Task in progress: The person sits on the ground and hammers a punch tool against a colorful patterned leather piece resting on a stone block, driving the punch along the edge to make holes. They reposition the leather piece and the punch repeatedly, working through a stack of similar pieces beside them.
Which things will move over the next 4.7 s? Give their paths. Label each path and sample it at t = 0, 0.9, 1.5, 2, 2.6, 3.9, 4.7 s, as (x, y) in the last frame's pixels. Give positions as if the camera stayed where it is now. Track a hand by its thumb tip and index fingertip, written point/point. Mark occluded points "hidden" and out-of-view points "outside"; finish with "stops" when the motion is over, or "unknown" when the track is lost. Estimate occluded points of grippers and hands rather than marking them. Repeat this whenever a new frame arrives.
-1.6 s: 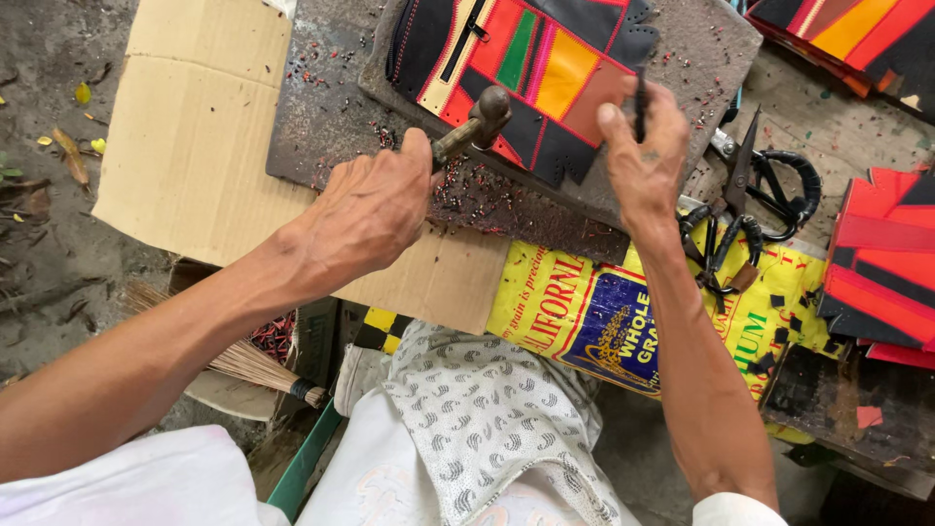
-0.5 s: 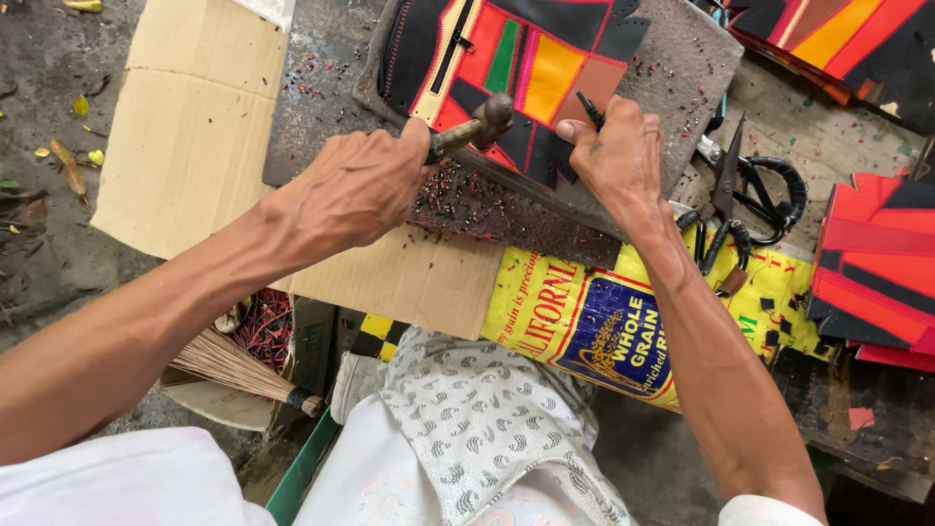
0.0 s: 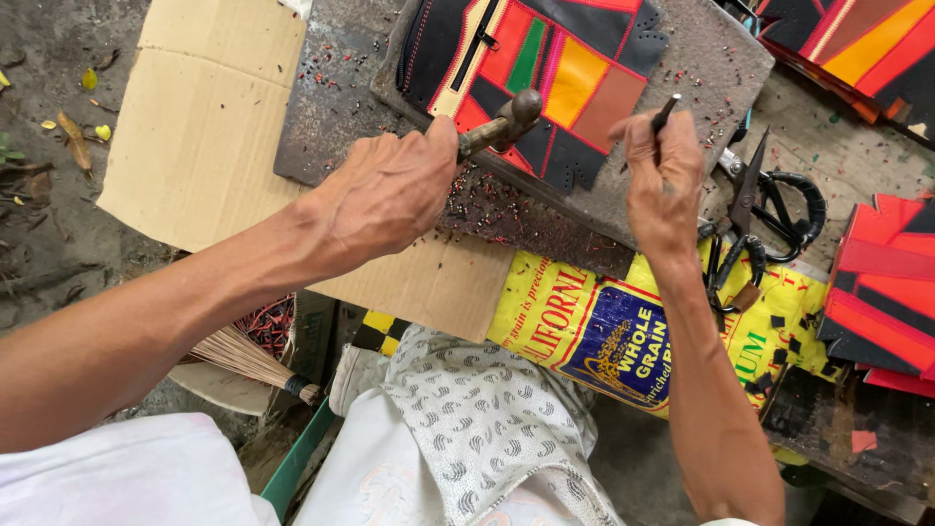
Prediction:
ball-peen hammer: (482, 137) (475, 132) (531, 77) (548, 86) (549, 83) (536, 54) (491, 33)
black metal hole punch: (657, 123) (613, 123) (611, 129) (647, 117) (597, 136) (566, 132) (556, 131)
left hand: (439, 167)/(424, 157) (436, 166)/(418, 149) (509, 149)/(495, 116) (502, 143)/(501, 108) (509, 146)/(506, 106) (512, 117)/(491, 87) (491, 97)/(453, 67)
right hand: (641, 123)/(629, 141) (583, 138)/(622, 119) (580, 145)/(624, 131) (603, 124)/(646, 115) (586, 127)/(589, 124) (551, 129)/(556, 134) (530, 130)/(548, 139)

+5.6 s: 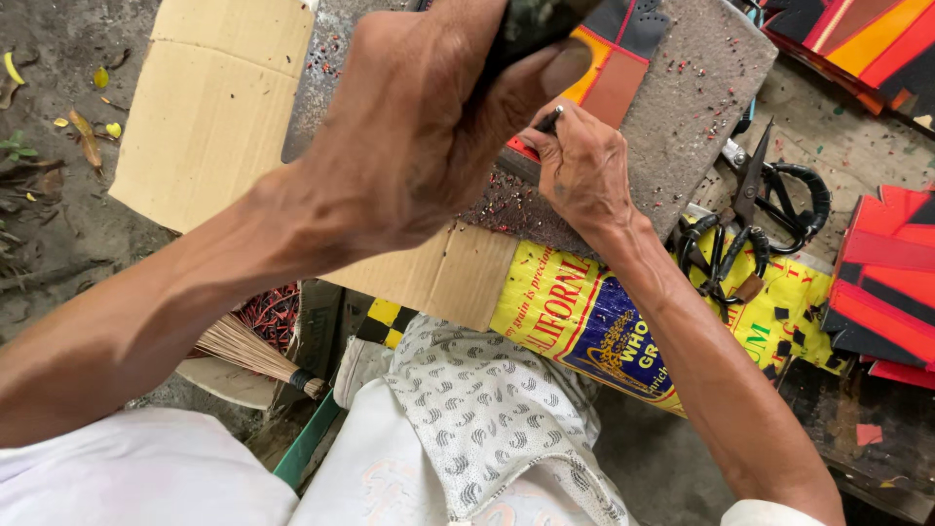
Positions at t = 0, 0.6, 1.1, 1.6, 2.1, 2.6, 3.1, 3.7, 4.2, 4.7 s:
ball-peen hammer: (544, 18) (467, 130) (445, 115) (450, 122) (451, 124) (449, 125) (519, 83) (533, 85) (491, 69) (458, 126)
black metal hole punch: (548, 121) (599, 110) (640, 138) (589, 120) (556, 123) (551, 122) (540, 121) (537, 117) (537, 116) (645, 140)
left hand: (547, 78)/(525, 34) (447, 167)/(413, 161) (429, 152)/(394, 148) (435, 166)/(401, 155) (436, 168)/(400, 159) (435, 162)/(400, 156) (505, 127)/(462, 105) (515, 109)/(473, 85) (472, 116)/(429, 115) (431, 167)/(403, 158)
right hand: (528, 129)/(548, 132) (610, 87)/(598, 116) (637, 116)/(620, 130) (581, 109)/(571, 120) (540, 125)/(544, 127) (530, 121)/(539, 130) (520, 126)/(536, 126) (522, 124)/(529, 120) (518, 123)/(536, 121) (646, 112)/(631, 129)

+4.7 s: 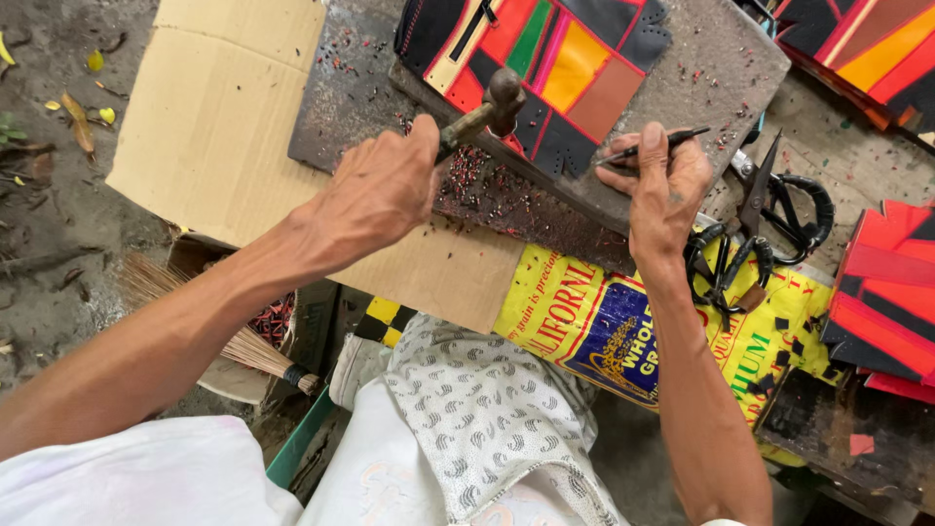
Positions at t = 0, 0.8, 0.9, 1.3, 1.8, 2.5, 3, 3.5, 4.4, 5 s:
ball-peen hammer: (466, 126) (536, 69) (536, 69) (536, 33) (465, 34) (542, 102) (577, 58) (575, 22) (475, 115) (474, 114)
black metal hole punch: (653, 146) (630, 133) (608, 133) (576, 126) (570, 128) (561, 132) (556, 130) (559, 129) stops
left hand: (437, 166)/(410, 157) (499, 135)/(494, 90) (500, 135)/(498, 88) (520, 89)/(483, 68) (460, 88)/(407, 83) (521, 140)/(478, 121) (538, 124)/(488, 103) (562, 80)/(534, 63) (455, 152)/(418, 143) (456, 149)/(420, 143)
right hand: (655, 119)/(638, 135) (628, 123)/(617, 127) (596, 127)/(587, 135) (563, 125)/(567, 137) (557, 129)/(560, 137) (538, 134)/(549, 140) (534, 134)/(553, 140) (538, 139)/(546, 125) (548, 125)/(552, 132) (539, 123)/(551, 133)

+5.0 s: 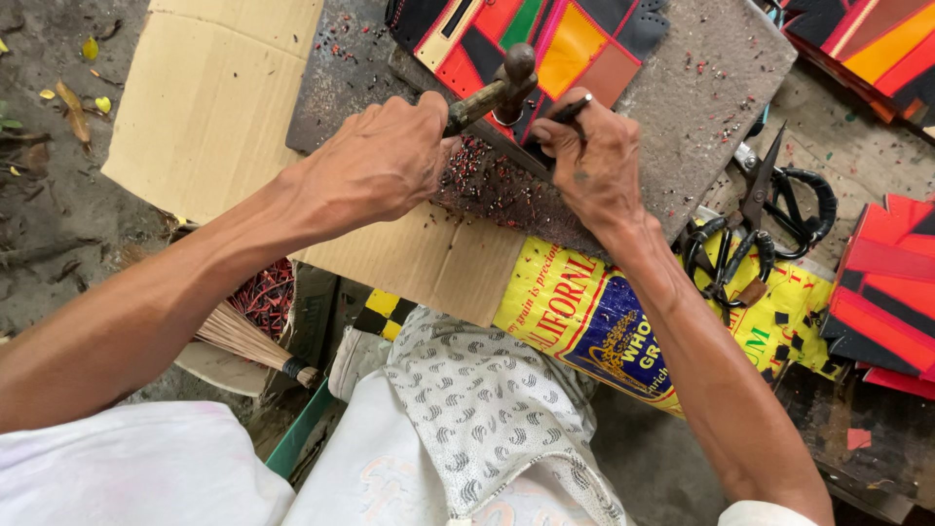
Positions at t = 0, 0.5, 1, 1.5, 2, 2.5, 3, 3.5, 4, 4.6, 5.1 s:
ball-peen hammer: (475, 105) (545, 78) (562, 44) (514, 20) (462, 103) (404, 85) (443, 5) outside outside outside outside
black metal hole punch: (562, 115) (554, 116) (550, 116) (548, 115) (588, 106) (638, 81) (706, 146) (660, 204) (667, 201) (683, 204) (691, 209)
colorful patchwork leather piece with zipper: (535, 29) (535, 29) (535, 29) (535, 29) (535, 29) (536, 31) (580, 65) (587, 74) (587, 76) (593, 74) (600, 74)
left hand: (456, 140)/(420, 134) (525, 124)/(472, 99) (513, 112)/(473, 91) (529, 67)/(508, 37) (446, 137)/(413, 139) (427, 131)/(418, 128) (466, 40)/(466, 16) (478, 15)/(463, 1) (501, 25)/outside (495, 41)/(490, 3) (534, 29)/outside
right hand: (540, 114)/(552, 125) (534, 117)/(544, 123) (533, 119)/(547, 119) (530, 127)/(544, 121) (578, 103)/(575, 112) (616, 91)/(607, 103) (699, 130)/(672, 156) (674, 185)/(640, 197) (682, 178)/(650, 197) (702, 182)/(669, 195) (709, 189)/(677, 205)

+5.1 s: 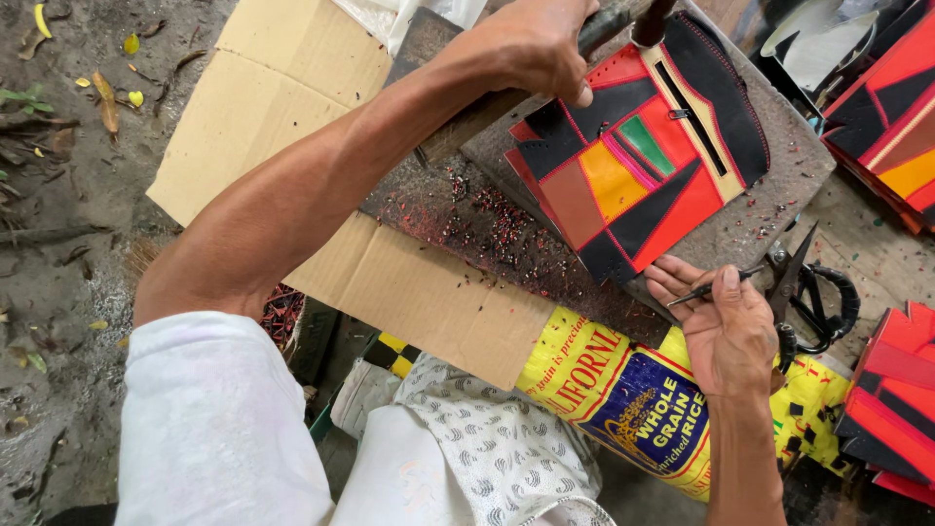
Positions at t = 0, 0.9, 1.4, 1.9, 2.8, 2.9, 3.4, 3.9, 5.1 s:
ball-peen hammer: (596, 29) (587, 65) (592, 69) (586, 73) (457, 56) (468, 63) (542, 104) hidden (476, 136)
black metal hole punch: (713, 286) (702, 254) (642, 202) (577, 150) (566, 142) (565, 143) (554, 146) (551, 144) (574, 154)
left hand: (579, 99)/(578, 60) (557, 126)/(551, 81) (553, 115)/(566, 66) (567, 113)/(557, 76) (482, 88)/(451, 58) (488, 104)/(463, 66) (514, 138)/(462, 129) (560, 92)/(544, 76) (471, 163)/(423, 163)
right hand: (733, 270)/(699, 279) (709, 244)/(690, 245) (646, 193)/(634, 194) (562, 146)/(562, 156) (543, 142)/(551, 151) (540, 142)/(551, 153) (530, 144)/(545, 150) (528, 148)/(547, 155) (557, 150)/(561, 157)

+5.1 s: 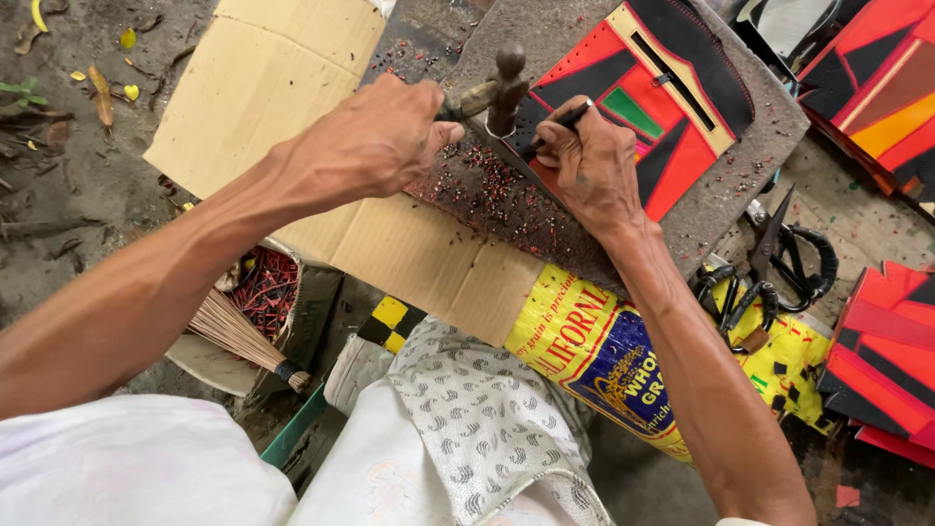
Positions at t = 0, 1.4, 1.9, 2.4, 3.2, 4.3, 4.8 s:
ball-peen hammer: (467, 102) (552, 94) (539, 83) (527, 69) (558, 19) (524, 68) (516, 45)
black metal hole punch: (562, 124) (551, 127) (547, 127) (563, 122) (556, 125) (601, 132) (575, 122)
colorful patchwork leather piece with zipper: (631, 120) (631, 120) (631, 120) (631, 120) (631, 120) (632, 118) (616, 103)
left hand: (462, 128)/(416, 130) (523, 125)/(476, 104) (514, 121)/(469, 103) (494, 115)/(443, 108) (565, 61)/(562, 37) (533, 115)/(513, 82) (521, 87)/(498, 59)
right hand: (546, 120)/(551, 129) (531, 123)/(543, 130) (527, 123)/(541, 126) (544, 120)/(553, 127) (532, 128)/(545, 140) (596, 101)/(586, 122) (553, 109)/(556, 121)

